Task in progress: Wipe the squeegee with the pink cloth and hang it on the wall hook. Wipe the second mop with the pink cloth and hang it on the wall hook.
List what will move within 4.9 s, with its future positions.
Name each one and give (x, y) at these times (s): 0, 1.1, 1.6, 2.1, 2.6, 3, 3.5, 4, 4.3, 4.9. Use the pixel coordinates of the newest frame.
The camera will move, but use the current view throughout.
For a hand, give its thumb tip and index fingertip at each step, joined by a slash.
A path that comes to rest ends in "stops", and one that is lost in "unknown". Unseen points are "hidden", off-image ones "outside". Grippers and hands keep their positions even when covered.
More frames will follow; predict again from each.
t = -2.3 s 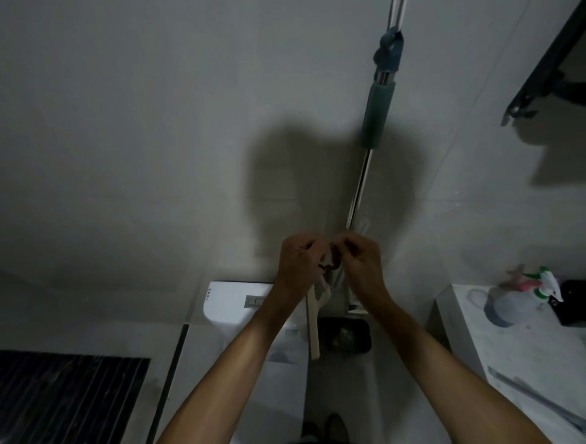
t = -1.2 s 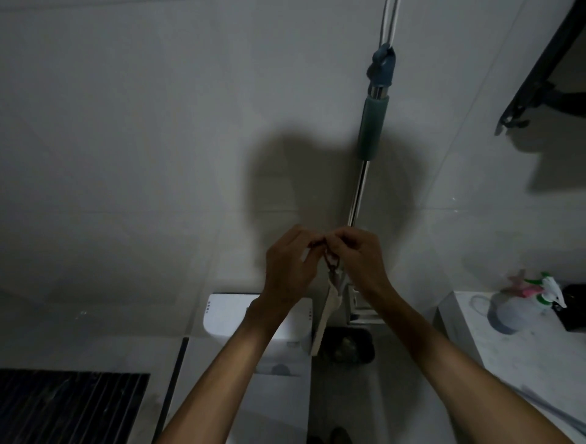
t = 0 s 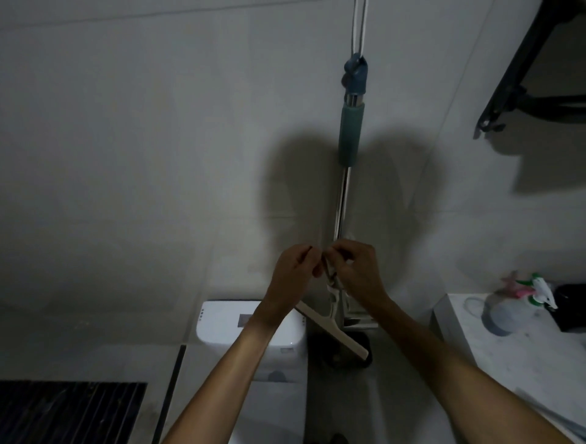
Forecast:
small beige squeegee: (333, 309) (310, 289) (314, 229) (305, 163) (324, 133) (318, 125) (300, 137) (308, 135) stops
left hand: (315, 250)/(319, 269) (302, 225)/(308, 215) (291, 130)/(297, 125) outside outside outside outside (283, 118)/(271, 104) (308, 214)/(302, 188) (458, 360)/(450, 332)
right hand: (326, 248)/(325, 260) (323, 210)/(318, 215) (317, 116)/(310, 127) outside outside outside outside (318, 99)/(321, 104) (349, 212)/(357, 184) (511, 400)/(522, 374)

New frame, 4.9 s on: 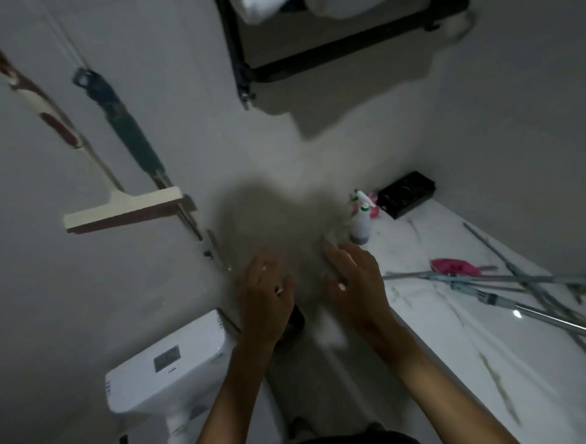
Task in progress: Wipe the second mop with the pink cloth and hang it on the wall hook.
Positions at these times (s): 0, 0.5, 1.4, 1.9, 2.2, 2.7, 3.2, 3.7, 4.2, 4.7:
pink cloth: (455, 267) (455, 267) (455, 267) (455, 267) (448, 268) (552, 310) outside outside outside outside
steel wiper mop with green grip and brown loop: (542, 317) (542, 317) (542, 317) (542, 317) (542, 317) (542, 317) (563, 329) (570, 335) (584, 327) outside
left hand: (289, 273)/(281, 257) (433, 288)/(424, 274) (519, 284)/(519, 277) (485, 294)/(481, 280) (478, 290)/(469, 274) (574, 296)/(576, 303) outside outside outside outside
right hand: (328, 278)/(325, 257) (481, 304)/(489, 279) (580, 315)/outside (549, 330)/(557, 326) (543, 327)/(551, 322) (556, 306)/(565, 297) outside outside outside outside

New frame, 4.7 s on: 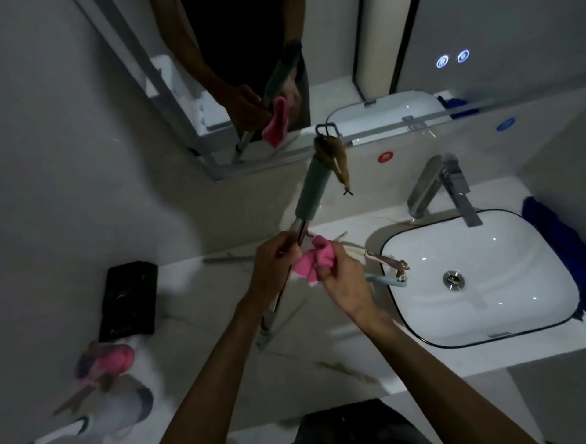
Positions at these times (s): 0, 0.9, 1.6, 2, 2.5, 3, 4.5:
pink cloth: (314, 260) (306, 207) (295, 227) (305, 244) (330, 223) (335, 164) (234, 231)
steel wiper mop with green grip and brown loop: (290, 257) (283, 242) (291, 270) (294, 274) (304, 265) (298, 270) (247, 316)
left hand: (295, 248)/(302, 253) (277, 215)/(286, 205) (284, 246)/(290, 226) (291, 261)/(305, 237) (302, 258)/(314, 242) (297, 179)/(300, 173) (189, 196)/(191, 188)
right hand: (317, 256)/(318, 242) (292, 213)/(295, 191) (262, 229)/(267, 206) (281, 237)/(279, 223) (337, 189)/(320, 182) (341, 130)/(323, 123) (203, 229)/(212, 193)

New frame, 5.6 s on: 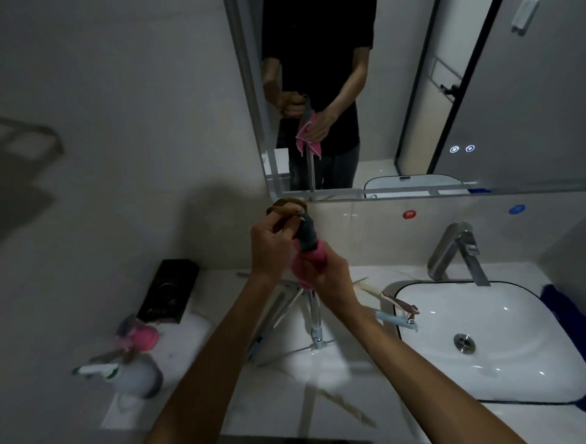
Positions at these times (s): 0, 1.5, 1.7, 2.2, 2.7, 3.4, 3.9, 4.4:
pink cloth: (309, 263) (290, 241) (281, 255) (291, 241) (304, 236) (306, 237) (297, 255) (296, 298)
steel wiper mop with green grip and brown loop: (311, 291) (289, 287) (287, 289) (290, 281) (302, 277) (305, 276) (298, 287) (298, 298)
left hand: (295, 219)/(301, 210) (272, 215)/(281, 226) (268, 213)/(278, 226) (281, 218)/(283, 214) (292, 208)/(293, 212) (298, 206)/(303, 202) (286, 214)/(288, 209) (290, 242)/(288, 233)
right hand: (304, 263)/(305, 249) (278, 236)/(287, 221) (277, 222)/(281, 228) (291, 220)/(283, 210) (311, 218)/(301, 211) (304, 223)/(305, 205) (288, 248)/(294, 225) (291, 282)/(298, 272)

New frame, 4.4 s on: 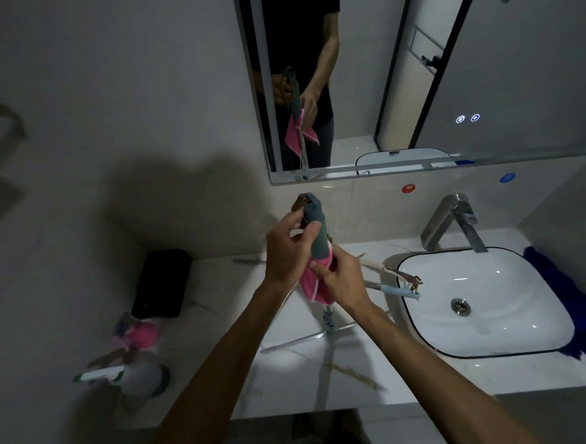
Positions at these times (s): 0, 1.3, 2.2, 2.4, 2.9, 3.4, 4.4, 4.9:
pink cloth: (317, 279) (323, 301) (309, 294) (308, 287) (319, 320) (314, 319) (329, 326) (329, 312)
steel wiper mop with green grip and brown loop: (322, 279) (315, 263) (295, 254) (288, 247) (276, 253) (261, 248) (277, 227) (270, 211)
left hand: (312, 222)/(308, 213) (304, 226)/(309, 231) (290, 236)/(289, 240) (297, 248)/(300, 256) (273, 243)/(278, 247) (308, 277)/(300, 273) (312, 272)/(313, 256) (301, 248)/(303, 245)
right hand: (310, 263)/(315, 252) (325, 284)/(316, 281) (299, 283)/(305, 275) (293, 279)/(299, 266) (312, 307)/(311, 298) (309, 309)/(308, 295) (326, 307)/(321, 300) (329, 306)/(335, 307)

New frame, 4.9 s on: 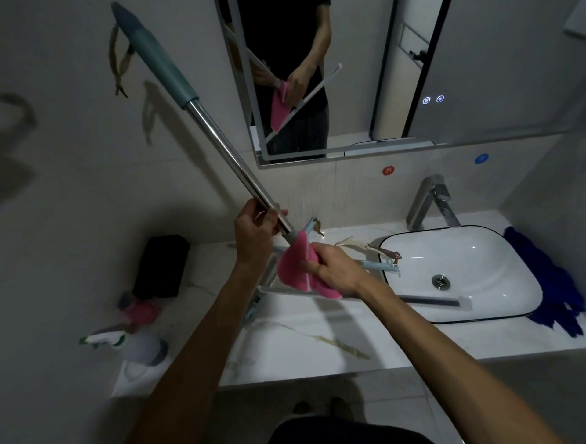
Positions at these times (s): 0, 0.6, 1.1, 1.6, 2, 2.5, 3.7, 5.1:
pink cloth: (300, 266) (307, 264) (305, 255) (304, 265) (303, 275) (301, 265) (306, 237) (285, 219)
steel wiper mop with green grip and brown loop: (245, 177) (235, 198) (233, 174) (244, 168) (238, 171) (234, 172) (236, 163) (242, 177)
left hand: (273, 209)/(275, 207) (287, 236)/(255, 222) (289, 226)/(266, 204) (287, 229)/(274, 211) (276, 237)/(272, 219) (277, 235)/(272, 215) (269, 213)/(269, 207) (278, 230)/(276, 214)
right hand: (300, 261)/(306, 263) (310, 258)/(307, 263) (311, 248)/(300, 234) (308, 263)/(313, 263) (307, 272)/(307, 273) (305, 258)/(302, 260) (305, 229)/(298, 226) (290, 213)/(280, 206)

